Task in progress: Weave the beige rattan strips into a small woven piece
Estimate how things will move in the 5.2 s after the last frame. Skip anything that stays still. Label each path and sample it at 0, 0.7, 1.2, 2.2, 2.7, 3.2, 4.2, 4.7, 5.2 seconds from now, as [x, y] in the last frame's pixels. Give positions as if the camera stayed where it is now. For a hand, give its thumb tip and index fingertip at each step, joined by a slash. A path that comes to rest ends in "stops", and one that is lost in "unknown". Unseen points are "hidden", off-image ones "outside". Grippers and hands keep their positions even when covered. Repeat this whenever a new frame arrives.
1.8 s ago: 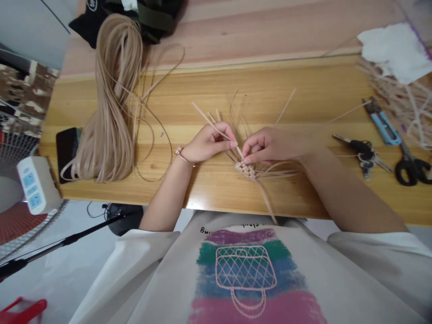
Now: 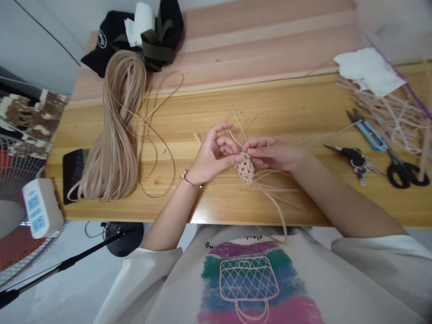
small woven piece of beige rattan strips: [245, 168] [234, 169] [236, 170] [239, 173] [245, 170] [243, 169] [239, 164] [240, 169] [242, 157]
left hand: [245, 160]/[236, 128] [242, 145]/[231, 151] [240, 142]/[231, 150] [248, 165]/[240, 163] [243, 166]/[239, 164] [244, 162]/[240, 161] [230, 160]/[233, 163] [236, 166]/[235, 168] [238, 159]/[236, 159]
right hand: [246, 152]/[247, 157] [233, 162]/[236, 161] [233, 165]/[239, 161] [243, 165]/[246, 166] [248, 159]/[250, 161] [246, 158]/[246, 159] [244, 155]/[241, 158] [268, 130]/[266, 132] [291, 135]/[286, 147]

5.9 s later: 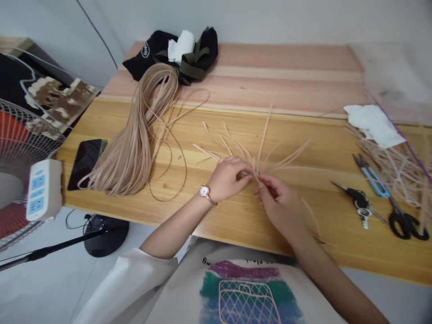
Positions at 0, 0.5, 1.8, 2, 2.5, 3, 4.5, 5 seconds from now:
small woven piece of beige rattan strips: [257, 176] [253, 175] [256, 177] [255, 183] [256, 180] [249, 171] [255, 182] [255, 188]
left hand: [252, 176]/[252, 176] [251, 175]/[251, 173] [257, 173]/[256, 169] [260, 177]/[259, 176] [255, 172]/[259, 173] [247, 163]/[245, 155] [251, 177]/[247, 180] [253, 190]/[252, 185]
right hand: [259, 184]/[255, 178] [255, 182]/[254, 176] [266, 175]/[258, 176] [260, 182]/[263, 186] [251, 174]/[254, 173] [246, 166]/[248, 167] [251, 168]/[249, 172] [256, 171]/[256, 172]

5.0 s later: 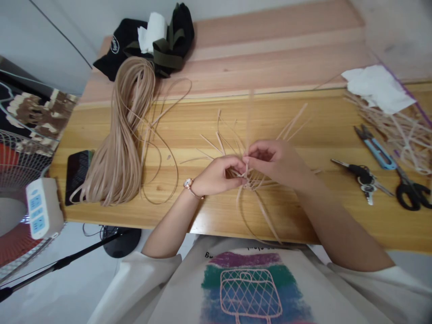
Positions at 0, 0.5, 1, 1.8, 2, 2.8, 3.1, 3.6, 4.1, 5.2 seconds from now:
small woven piece of beige rattan strips: [248, 179] [247, 178] [245, 176] [240, 175] [240, 176] [240, 175] [239, 174] [244, 175] [244, 180] [247, 179]
left hand: [246, 181]/[244, 177] [245, 176]/[244, 169] [246, 171]/[241, 168] [245, 169]/[240, 166] [247, 170]/[241, 167] [246, 169]/[240, 166] [246, 169]/[239, 165] [246, 175]/[240, 171] [244, 179]/[238, 176] [247, 177]/[242, 175]
right hand: [247, 161]/[247, 162] [253, 167]/[257, 168] [376, 179]/[317, 182] [241, 181]/[241, 186] [244, 175]/[245, 180] [248, 175]/[248, 177] [254, 189]/[249, 193] [243, 173]/[243, 166] [238, 176]/[239, 171] [242, 168]/[238, 164]

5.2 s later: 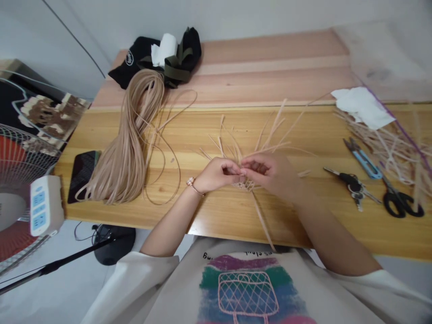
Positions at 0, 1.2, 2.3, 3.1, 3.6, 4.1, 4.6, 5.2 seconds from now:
left hand: [246, 180]/[241, 178] [247, 173]/[243, 181] [245, 166]/[239, 174] [248, 168]/[240, 172] [243, 168]/[240, 170] [246, 176]/[242, 171] [248, 174]/[240, 176] [240, 158]/[235, 169]
right hand: [242, 171]/[238, 168] [251, 177]/[248, 179] [248, 171]/[248, 174] [244, 175]/[246, 179] [248, 176]/[244, 175] [250, 169]/[246, 168] [255, 168]/[252, 167] [239, 180]/[244, 183]

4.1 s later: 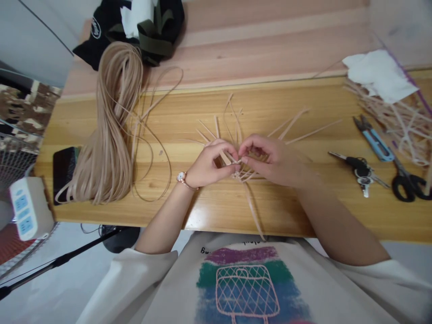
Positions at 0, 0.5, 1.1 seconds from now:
left hand: [241, 167]/[237, 161] [244, 165]/[235, 167] [234, 146]/[229, 159]
right hand: [246, 159]/[242, 158] [251, 157]/[248, 156] [233, 171]/[240, 174]

